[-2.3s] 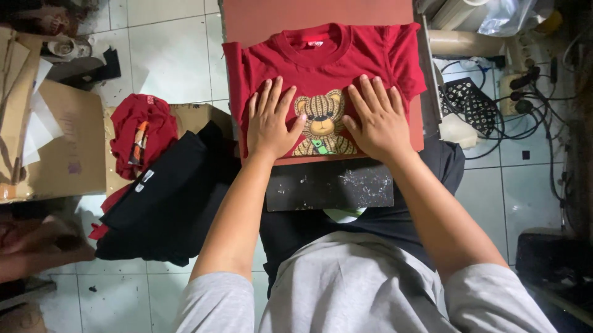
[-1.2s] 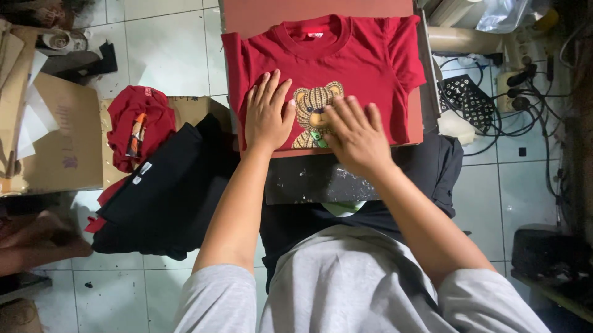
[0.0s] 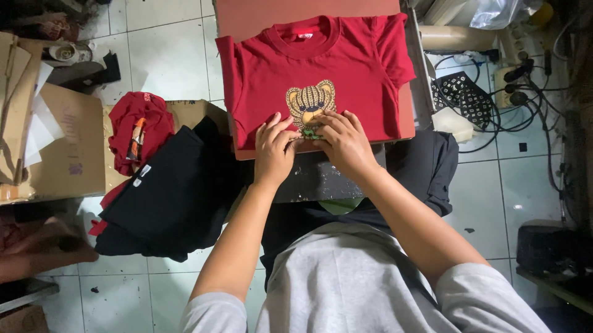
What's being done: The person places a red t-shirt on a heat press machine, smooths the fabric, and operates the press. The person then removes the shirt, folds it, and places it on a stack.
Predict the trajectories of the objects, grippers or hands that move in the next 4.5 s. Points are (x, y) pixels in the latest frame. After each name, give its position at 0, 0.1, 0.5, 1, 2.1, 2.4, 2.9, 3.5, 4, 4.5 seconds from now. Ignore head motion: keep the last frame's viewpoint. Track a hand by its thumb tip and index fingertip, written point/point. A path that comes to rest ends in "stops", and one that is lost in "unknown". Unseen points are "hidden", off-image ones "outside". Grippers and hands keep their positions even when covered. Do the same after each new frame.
left hand: (303, 139)/(299, 137) (301, 141)/(294, 138) (298, 143)/(286, 145) (305, 124)/(293, 91) (295, 119)/(289, 85) (298, 120)/(288, 84) (292, 116)/(288, 86) (294, 116)/(289, 87) stops
right hand: (312, 145)/(320, 134) (321, 140)/(325, 135) (340, 140)/(346, 135) (323, 124)/(328, 100) (329, 113)/(333, 84) (316, 111)/(318, 83) (320, 125)/(306, 102) (325, 112)/(331, 86) (329, 119)/(333, 91) (330, 126)/(336, 102)

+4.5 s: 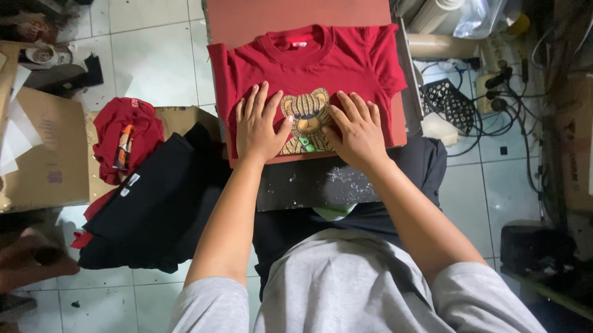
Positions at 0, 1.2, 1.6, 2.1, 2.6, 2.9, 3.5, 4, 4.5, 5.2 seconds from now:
red t-shirt with bear print: (308, 93) (305, 90) (305, 90) (309, 111) stops
left hand: (290, 120)/(282, 92) (238, 144)/(227, 141) (240, 140)/(233, 139) (280, 155)/(277, 157) (292, 91)/(289, 80) (302, 69)/(295, 55) (299, 81)/(298, 79) (302, 84)/(299, 70) (306, 90)/(303, 69) (311, 94)/(305, 80)
right hand: (323, 132)/(329, 108) (377, 125)/(390, 117) (377, 129)/(382, 118) (326, 95)/(329, 83) (312, 93)/(310, 79) (311, 95)/(310, 81) (309, 95)/(312, 78) (315, 88)/(312, 75) (315, 89)/(316, 81) (321, 85)/(324, 65)

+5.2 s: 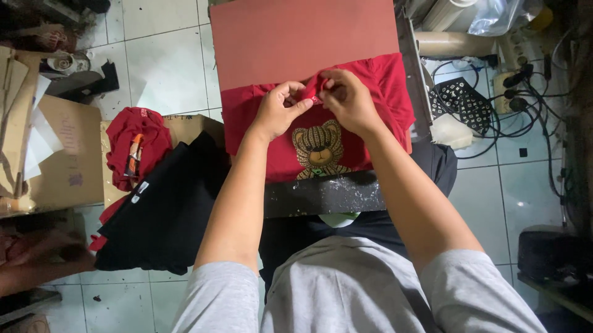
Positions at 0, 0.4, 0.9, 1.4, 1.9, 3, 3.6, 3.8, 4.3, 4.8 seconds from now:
left hand: (313, 103)/(308, 89) (311, 97)/(307, 86) (309, 108)/(308, 80) (282, 116)/(276, 97) (260, 94)/(248, 75) (286, 107)/(278, 82) (250, 161)/(245, 157) (251, 158)/(232, 155) (247, 151)/(238, 154) (230, 139)/(231, 138)
right hand: (323, 94)/(325, 75) (323, 95)/(323, 88) (324, 97)/(324, 84) (330, 96)/(325, 65) (336, 71)/(341, 68) (336, 133)/(346, 100) (388, 140)/(392, 137) (389, 136)/(409, 128) (391, 129)/(404, 133) (394, 120)/(400, 126)

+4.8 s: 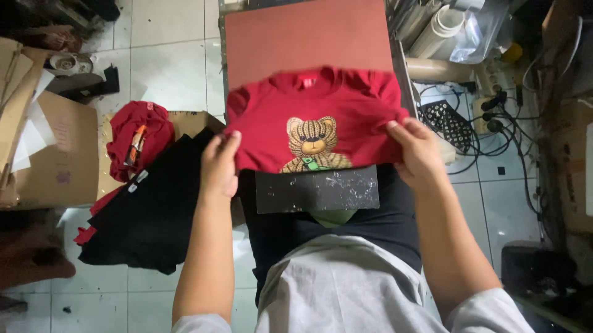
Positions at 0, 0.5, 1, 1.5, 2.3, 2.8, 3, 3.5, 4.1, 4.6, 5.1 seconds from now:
red t-shirt with bear print: (313, 122) (315, 60) (308, 96) (308, 100) (311, 117) (311, 107) (316, 116) (304, 117) (309, 134) (305, 145) (307, 128)
left hand: (242, 129)/(240, 131) (203, 57)/(207, 46) (251, 135)/(240, 130) (242, 137)/(235, 137) (245, 115)/(240, 126) (205, 97)/(205, 104) (207, 104)/(205, 99) (249, 110)/(221, 85) (247, 128)/(230, 112) (253, 143)/(245, 142) (224, 117)/(233, 115)
right hand: (388, 122)/(394, 128) (422, 52)/(428, 20) (385, 121)/(391, 114) (377, 134)/(388, 133) (391, 106)/(394, 107) (417, 86)/(415, 87) (435, 83)/(433, 87) (388, 98)/(387, 107) (379, 110)/(380, 116) (386, 114)/(384, 118) (394, 96)/(398, 78)

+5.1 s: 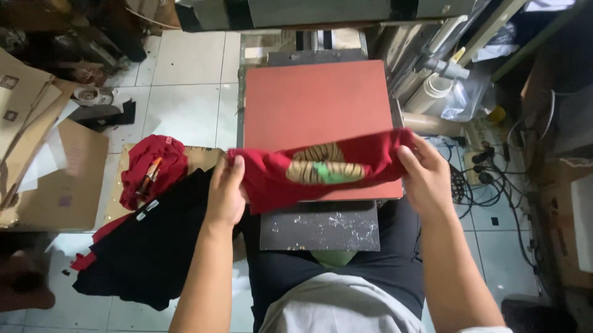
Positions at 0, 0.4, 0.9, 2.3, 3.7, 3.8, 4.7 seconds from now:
red t-shirt with bear print: (318, 168) (323, 170) (332, 182) (319, 123) (319, 134) stops
left hand: (244, 154)/(251, 153) (253, 157)/(239, 133) (226, 189)/(209, 141) (249, 146)/(249, 150) (275, 177)/(260, 151) (305, 171)/(298, 149) (286, 208)/(281, 179)
right hand: (396, 145)/(399, 131) (414, 147)/(405, 145) (437, 202)/(437, 155) (385, 159)/(387, 161) (363, 177)/(369, 163) (330, 178)/(338, 152) (360, 205)/(362, 180)

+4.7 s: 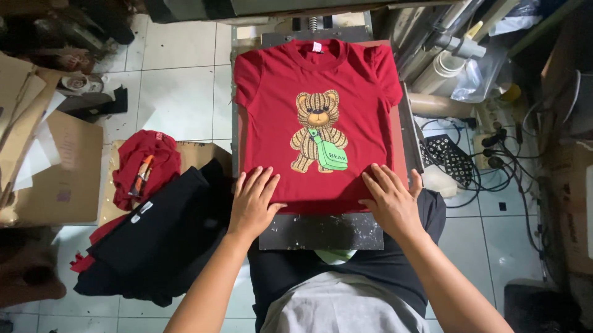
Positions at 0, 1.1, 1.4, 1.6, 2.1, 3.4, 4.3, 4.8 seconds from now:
red t-shirt with bear print: (317, 128) (313, 85) (315, 90) (313, 86) (308, 84) hidden hidden hidden
sliding heat press lower platen with red pad: (319, 119) (312, 79) (316, 86) (315, 64) (315, 64) (315, 64) (315, 64) hidden
heat press upper platen with blue cloth-wrapped handle: (287, 6) (287, 6) (287, 6) (287, 6) (287, 6) outside outside outside
left hand: (285, 206)/(279, 176) (283, 154)/(276, 128) (311, 148)/(310, 123) (285, 138)/(278, 121) (314, 126)/(304, 101) unknown
right hand: (363, 201)/(365, 175) (356, 154)/(357, 125) (313, 148)/(315, 123) (342, 131)/(348, 111) (322, 132)/(324, 106) unknown

